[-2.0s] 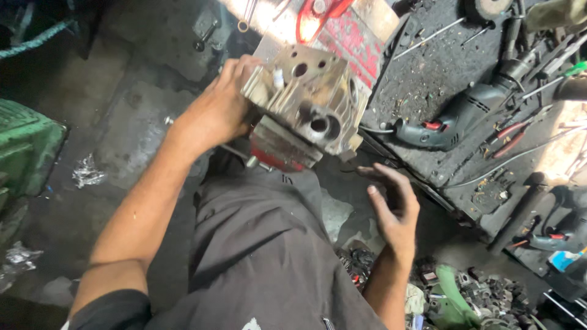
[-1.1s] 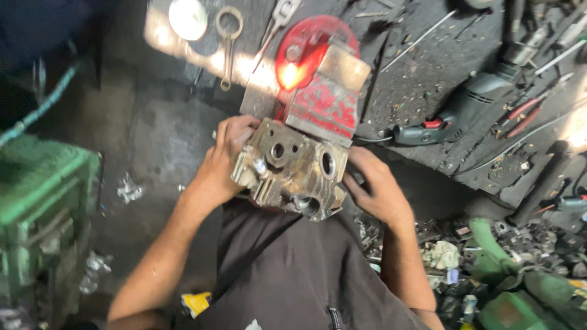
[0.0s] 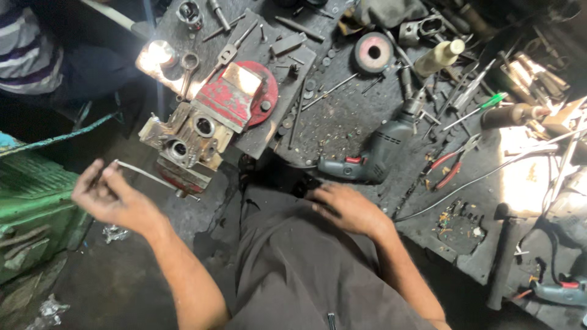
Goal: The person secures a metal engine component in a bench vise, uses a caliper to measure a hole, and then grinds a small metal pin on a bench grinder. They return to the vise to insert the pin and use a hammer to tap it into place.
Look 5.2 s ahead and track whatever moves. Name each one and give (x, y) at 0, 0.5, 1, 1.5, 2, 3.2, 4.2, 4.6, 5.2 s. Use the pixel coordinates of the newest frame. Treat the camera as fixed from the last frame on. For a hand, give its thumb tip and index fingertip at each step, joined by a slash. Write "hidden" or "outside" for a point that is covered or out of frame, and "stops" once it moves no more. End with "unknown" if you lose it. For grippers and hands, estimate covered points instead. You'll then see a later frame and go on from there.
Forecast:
small steel threading tap: hidden hidden hidden hidden hidden hidden (336, 177) (351, 141) (378, 144)
left hand: (115, 168)/(100, 167) (143, 158)/(131, 159) (161, 158)/(153, 146) (145, 187)/(144, 191) (221, 204)/(227, 205) (218, 203)/(224, 200) (333, 184)/(335, 172) (337, 143)/(345, 132) (370, 144)/(380, 125)
right hand: (316, 210)/(312, 199) (311, 209)/(307, 196) (332, 190)/(334, 171) (383, 145)/(415, 123) (356, 141)/(378, 120) (244, 73)/(244, 66) (345, 180)/(345, 173) (400, 171)/(398, 164) (386, 154)/(392, 135)

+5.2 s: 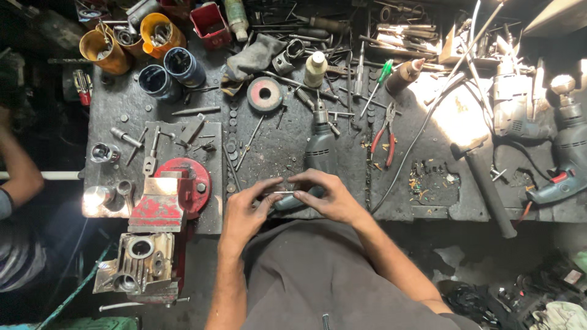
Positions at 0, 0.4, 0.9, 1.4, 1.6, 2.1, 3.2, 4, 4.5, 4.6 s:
small steel threading tap: (284, 192) (282, 189) (265, 185) (274, 180) (269, 180) (233, 190) hidden hidden hidden hidden
dirty grey rag: (252, 60) (252, 60) (252, 60) (252, 60) (252, 60) (252, 60) (298, 171) (280, 174) (284, 155) (264, 146)
left hand: (278, 196)/(276, 177) (279, 192)/(274, 185) (254, 177)/(252, 174) (257, 178)/(260, 176) (263, 179)/(262, 180) (219, 190)/(214, 191) (256, 175)/(256, 173) (236, 186)/(236, 182) (230, 223)/(222, 233) (245, 238)/(237, 245)
right hand: (296, 196)/(292, 178) (292, 193)/(289, 178) (295, 195)/(280, 170) (277, 185)/(276, 165) (272, 185)/(273, 167) (252, 141)/(246, 129) (315, 166)/(319, 164) (293, 169)/(289, 167) (292, 137)/(286, 125) (273, 127)/(264, 108)

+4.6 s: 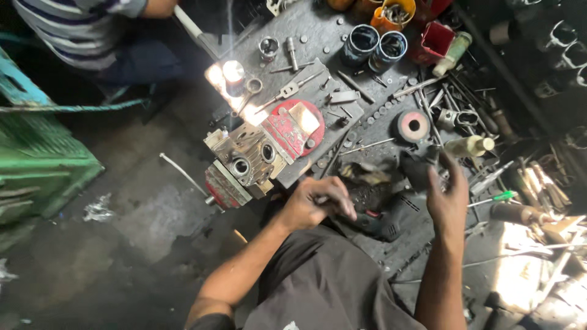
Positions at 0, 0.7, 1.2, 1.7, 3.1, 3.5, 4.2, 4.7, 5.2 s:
steel tap wrench: (289, 90) (301, 81) (294, 76) (406, 166) (212, 245) (95, 297) (99, 286) (113, 277) (151, 287)
small steel threading tap: hidden hidden hidden hidden hidden (107, 273) (104, 271) (118, 268) hidden
dirty grey rag: (399, 171) (369, 172) stops
left hand: (342, 212)/(340, 211) (310, 246)/(306, 239) (310, 235)/(313, 235) (338, 217)/(342, 196) (225, 256)/(219, 236) (109, 298)/(99, 296) (109, 290)/(102, 274) (124, 290)/(120, 272) (163, 286)/(165, 275)
right hand: (426, 168)/(437, 152) (308, 87)/(296, 77) (310, 70)/(303, 60) (396, 184)/(409, 161) (229, 268)/(217, 260) (134, 266)/(134, 223) (90, 271)/(92, 264) (102, 270)/(105, 261) (137, 284)/(136, 279)

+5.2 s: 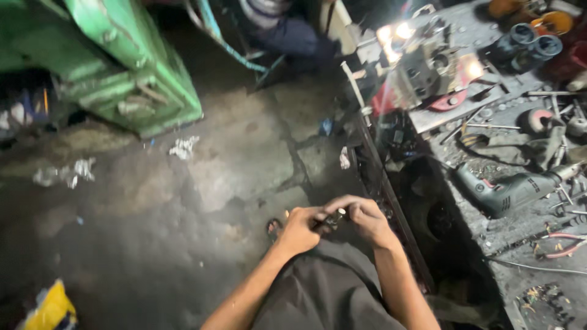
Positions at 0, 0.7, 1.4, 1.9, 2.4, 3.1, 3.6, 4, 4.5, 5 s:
steel tap wrench: (328, 222) (339, 231) (334, 221) (310, 194) (315, 201) (332, 245) (333, 226) (323, 204) (410, 67) (425, 36)
small steel threading tap: hidden hidden hidden (319, 180) (329, 183) (341, 259) hidden hidden hidden hidden
left hand: (323, 227)/(327, 218) (325, 237)/(333, 226) (323, 229)/(330, 216) (314, 204)/(313, 195) (314, 210)/(317, 203) (325, 244)/(334, 243) (323, 233)/(329, 222) (315, 203)/(323, 199) (411, 60)/(403, 64) (428, 27)/(418, 34)
right hand: (348, 209)/(327, 209) (351, 221)/(345, 211) (350, 210)/(342, 208) (336, 199)/(337, 185) (334, 210)/(327, 204) (360, 233)/(341, 227) (347, 229)/(353, 236) (360, 201)/(357, 192) (411, 166)/(416, 156) (420, 140)/(423, 133)

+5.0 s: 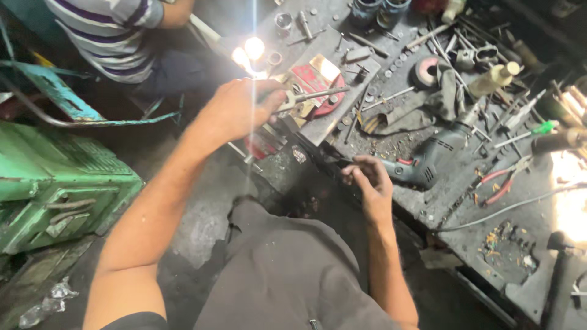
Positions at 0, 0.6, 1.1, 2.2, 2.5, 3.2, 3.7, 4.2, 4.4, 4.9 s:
steel tap wrench: (288, 100) (285, 130) (272, 129) (301, 141) (296, 139) (303, 141) (297, 139) (292, 134) (291, 136) (300, 144)
left hand: (282, 96)/(283, 95) (273, 124)/(292, 126) (278, 128)/(319, 112) (358, 125)/(381, 105) (274, 161)/(291, 147) (373, 144)/(407, 127) (266, 96)/(293, 74) (320, 115)/(339, 106) (269, 114)/(279, 103) (354, 142)/(379, 139)
right hand: (356, 172)/(356, 161) (333, 167)/(333, 153) (242, 159)/(250, 165) (256, 149)/(260, 167) (343, 123)/(348, 120) (258, 152)/(264, 171) (333, 162)/(335, 179) (281, 136)/(286, 150) (337, 137)/(341, 143) (257, 141)/(261, 145)

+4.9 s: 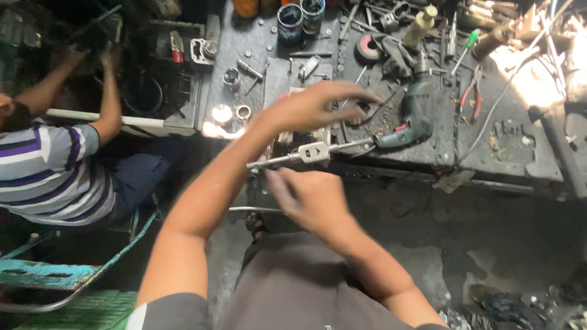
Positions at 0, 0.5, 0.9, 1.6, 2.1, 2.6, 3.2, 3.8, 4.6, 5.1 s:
steel tap wrench: (314, 153) (314, 142) (322, 142) (304, 145) (303, 147) (298, 136) (301, 133) (301, 133) (316, 211) (353, 257)
small steel threading tap: hidden hidden hidden hidden hidden hidden hidden hidden (335, 196) (359, 241)
left hand: (357, 119)/(373, 103) (313, 99)/(306, 71) (319, 127)/(320, 95) (353, 122)/(364, 98) (260, 144)/(257, 127) (327, 96)/(323, 85) (272, 138)/(319, 135) (303, 146)/(283, 129) (323, 223)/(330, 219) (352, 271)/(359, 258)
right hand: (279, 176)/(283, 177) (331, 189)/(336, 192) (344, 136)/(348, 135) (269, 176)/(279, 185) (346, 135)/(347, 131) (272, 183)/(288, 194) (340, 149)/(341, 162) (371, 179)/(370, 178) (365, 188)/(357, 180) (365, 239)/(361, 235)

